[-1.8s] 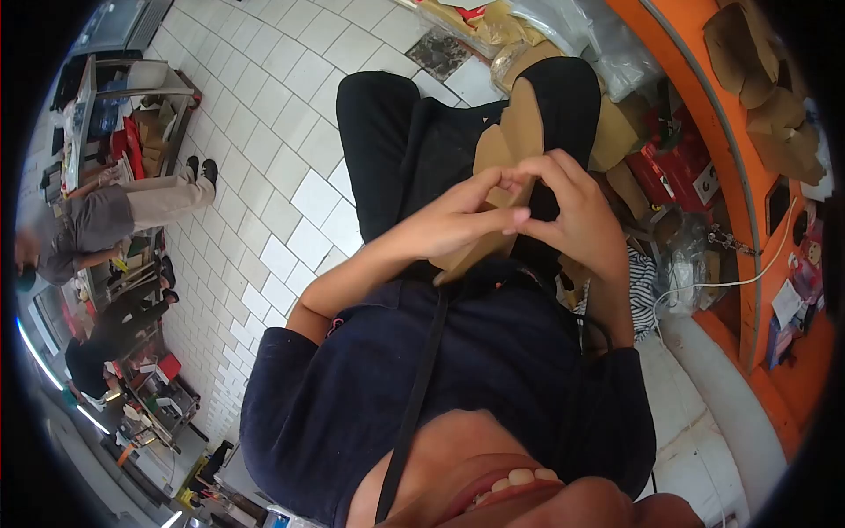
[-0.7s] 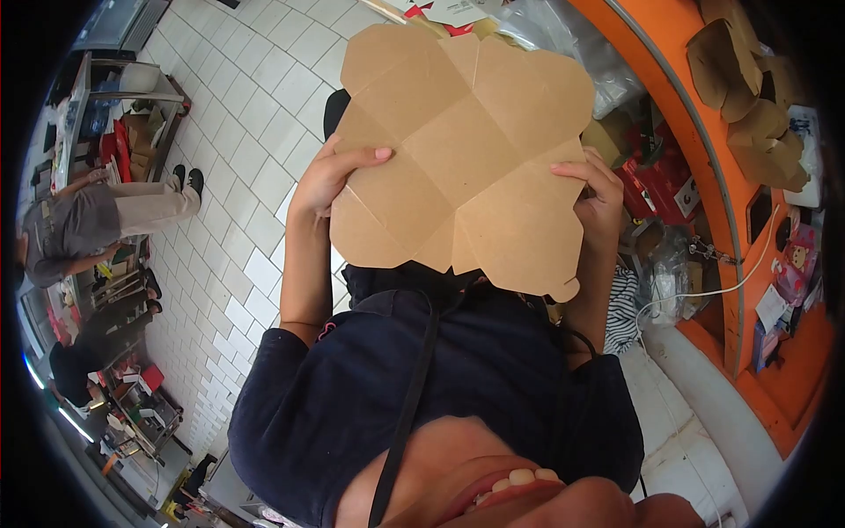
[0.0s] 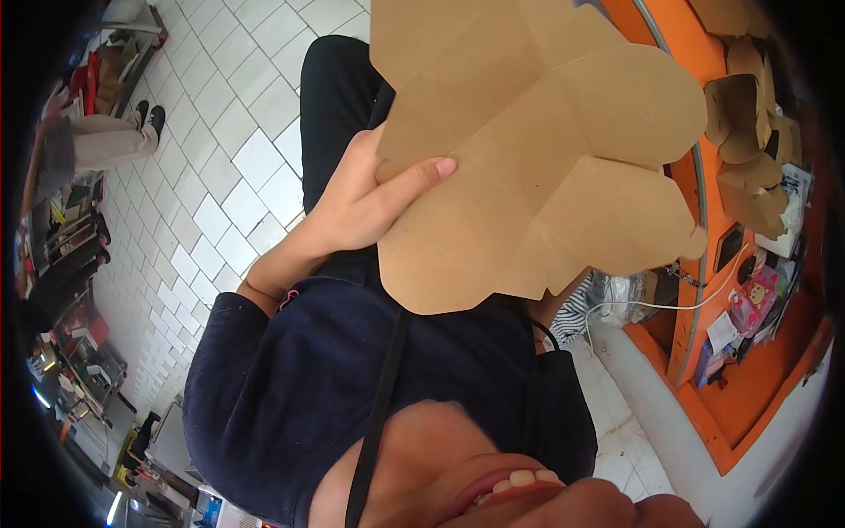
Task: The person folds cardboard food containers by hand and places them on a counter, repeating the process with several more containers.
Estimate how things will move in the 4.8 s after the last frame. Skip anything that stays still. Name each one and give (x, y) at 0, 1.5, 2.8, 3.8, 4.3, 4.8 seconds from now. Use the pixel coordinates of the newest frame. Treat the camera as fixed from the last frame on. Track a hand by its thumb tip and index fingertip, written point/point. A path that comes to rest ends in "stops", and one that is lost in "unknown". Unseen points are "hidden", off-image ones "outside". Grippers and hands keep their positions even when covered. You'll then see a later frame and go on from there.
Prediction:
stack of flat brown cardboard container blanks: (528, 152) (449, 150) (457, 220) (465, 255) (463, 272) (458, 287)
left hand: (450, 161)/(458, 131) (373, 124)/(399, 122) (394, 126)/(449, 99) (431, 169)/(478, 109) (411, 203)/(444, 167) (448, 203)/(461, 184)
right hand: (578, 154)/(590, 145) (586, 164)/(597, 115) (562, 197)/(574, 174) (565, 231)/(556, 209) (570, 267)/(594, 243) (565, 259)/(564, 240)

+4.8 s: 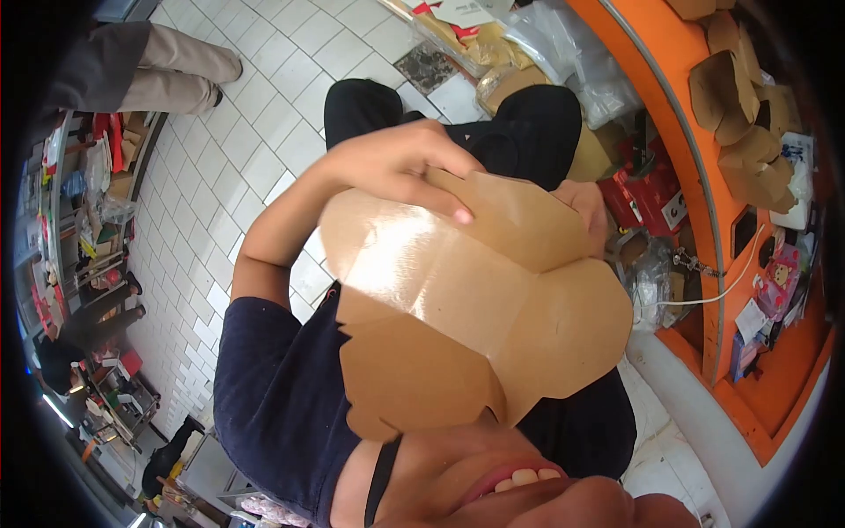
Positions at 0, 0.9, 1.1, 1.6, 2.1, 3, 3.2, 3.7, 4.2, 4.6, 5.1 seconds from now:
stack of flat brown cardboard container blanks: (478, 290) (755, 178) (576, 78) (494, 77) (491, 75) (772, 103) (499, 61) (506, 82) (507, 77) (733, 70) (447, 114)
left hand: (463, 219)/(473, 202) (306, 411)/(364, 426) (288, 410)/(360, 419) (319, 424)/(382, 396) (277, 403)/(378, 417) (247, 302)/(294, 231) (255, 288)/(299, 206) (231, 252)/(263, 156) (247, 217)/(292, 127) (268, 166)/(318, 91) (385, 100)/(386, 80)
right hand: (571, 258)/(568, 241) (668, 132)/(666, 110) (663, 108)/(658, 92) (618, 87)/(596, 67) (594, 95)/(595, 72) (630, 82)/(631, 48) (571, 73)/(581, 57) (588, 102)/(602, 79) (596, 109)/(603, 92) (648, 95)/(657, 66) (532, 145)/(541, 119)

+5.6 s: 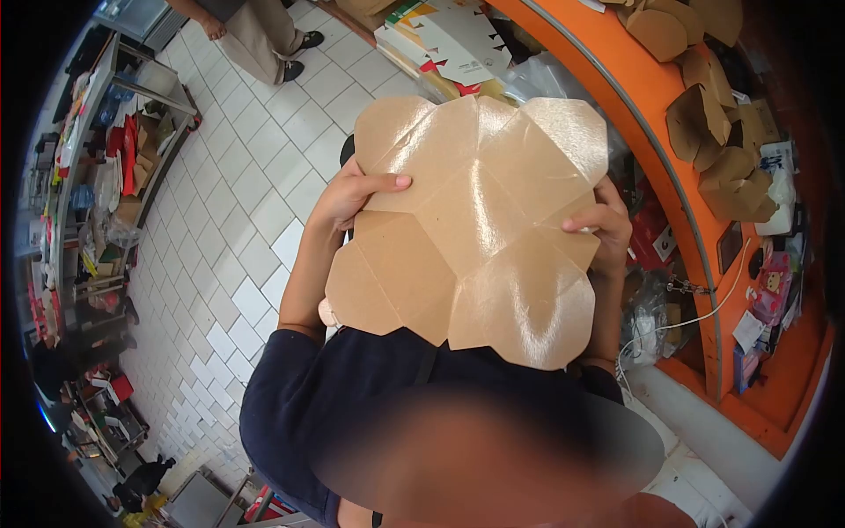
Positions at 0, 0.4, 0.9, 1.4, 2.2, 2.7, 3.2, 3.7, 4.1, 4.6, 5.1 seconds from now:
stack of flat brown cardboard container blanks: (473, 224) (481, 240) (482, 237) (503, 243) (525, 290) (501, 197) (541, 195) (565, 167) (640, 68) (639, 64) (653, 101)
left hand: (409, 176)/(413, 145) (437, 187)/(434, 155) (455, 162)/(463, 131) (497, 164)/(505, 149) (472, 235)/(523, 188) (468, 126)/(469, 123) (490, 159)/(497, 133) (511, 136)/(518, 86) (648, 145)/(670, 137) (649, 95)/(641, 83) (666, 81)/(692, 95)
right hand: (554, 234)/(564, 218) (600, 232)/(596, 195) (590, 165)/(577, 159) (567, 203)/(565, 191) (615, 208)/(609, 157) (569, 233)/(562, 206) (614, 221)/(600, 216) (628, 211)/(614, 192) (681, 114)/(662, 97) (697, 150)/(706, 141) (699, 116)/(734, 103)

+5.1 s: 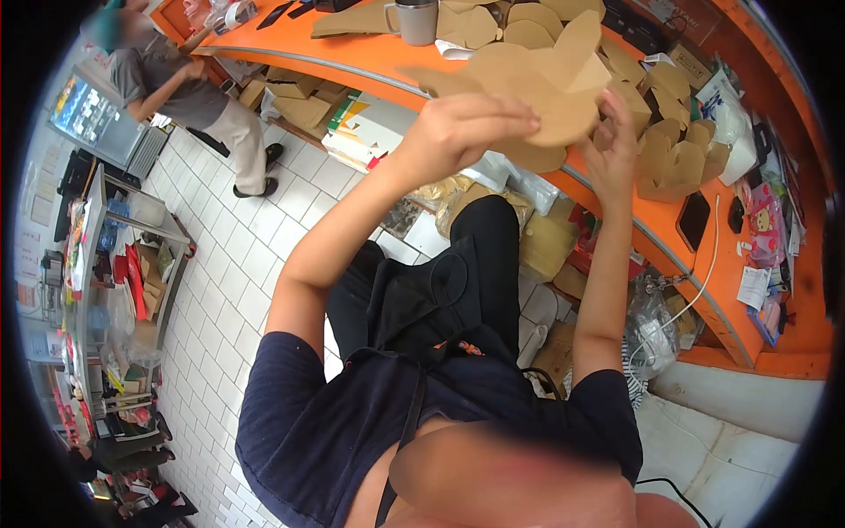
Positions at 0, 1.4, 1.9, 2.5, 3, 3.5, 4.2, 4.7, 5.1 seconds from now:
brown cardboard food container: (535, 86) (392, 210) (407, 292) (413, 300) (447, 337) (443, 338) (398, 302) (418, 329) (402, 315)
left hand: (499, 119)/(527, 116) (425, 285)/(450, 256) (385, 281)/(419, 281) (405, 304)/(428, 304) (437, 355)/(449, 331) (433, 347)/(454, 321) (333, 284)/(412, 276) (415, 328)/(432, 312) (392, 318)/(404, 298)
right hand: (571, 122)/(601, 83) (391, 327)/(451, 222) (447, 325)/(453, 316) (439, 329)/(465, 262) (481, 308)/(470, 284) (481, 328)/(465, 312) (439, 357)/(437, 327) (455, 346)/(479, 348) (464, 338)/(469, 319)

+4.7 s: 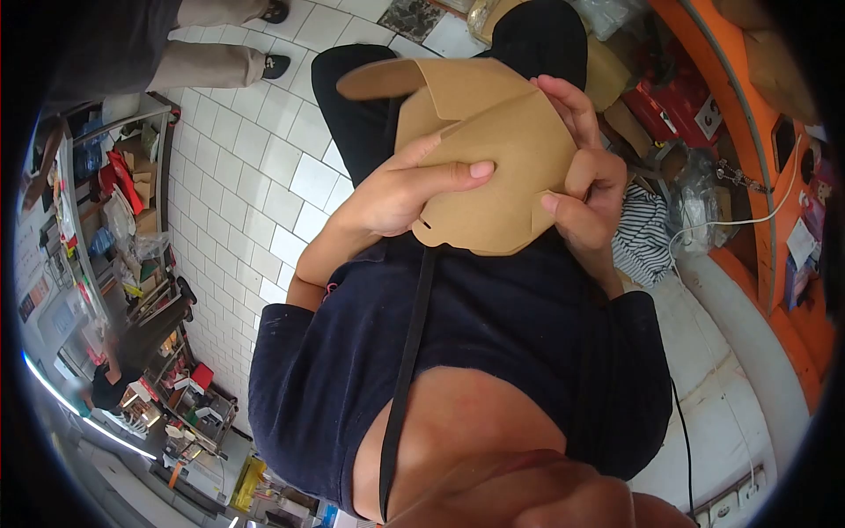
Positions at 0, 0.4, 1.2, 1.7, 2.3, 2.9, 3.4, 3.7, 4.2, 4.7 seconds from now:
brown cardboard food container: (486, 158) (471, 137) (477, 148) (509, 171) (538, 133) (525, 151) (496, 167) (494, 185) (495, 188) (500, 180)
left hand: (486, 158)/(506, 132) (452, 140)/(464, 106) (492, 153)/(514, 135) (466, 124)/(503, 151) (503, 177)/(528, 149) (480, 200)/(516, 144) (477, 206)/(514, 149) (494, 230)/(526, 181) (494, 254)/(525, 221) (502, 248)/(539, 189)
right hand: (545, 192)/(576, 201) (578, 190)/(589, 159) (516, 188)/(554, 81) (524, 138)/(497, 117) (569, 128)/(549, 123) (574, 139)/(559, 121) (569, 172)/(556, 156) (566, 194)/(551, 150) (585, 252)/(564, 223) (579, 237)/(553, 172)

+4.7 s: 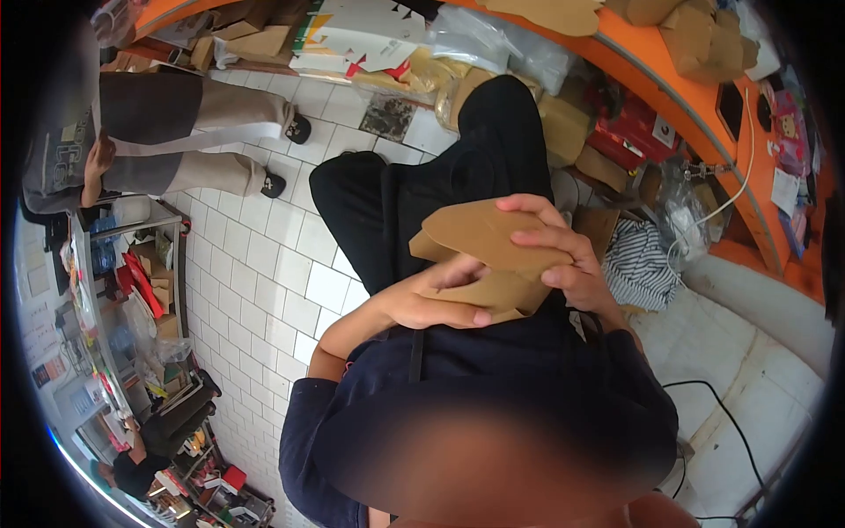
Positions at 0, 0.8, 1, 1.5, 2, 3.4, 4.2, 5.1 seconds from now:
brown cardboard food container: (491, 257) (523, 226) (697, 31) (696, 41) stops
brown cardboard food container: hidden hidden hidden hidden outside (425, 237) (498, 279) (470, 244)
left hand: (486, 313)/(510, 258) (531, 289)/(553, 233) (578, 73)/outside outside outside (449, 308)/(462, 258) (494, 309)/(508, 247) (381, 296)/(510, 266)
right hand: (546, 287)/(510, 243) (597, 255)/(551, 139) unknown

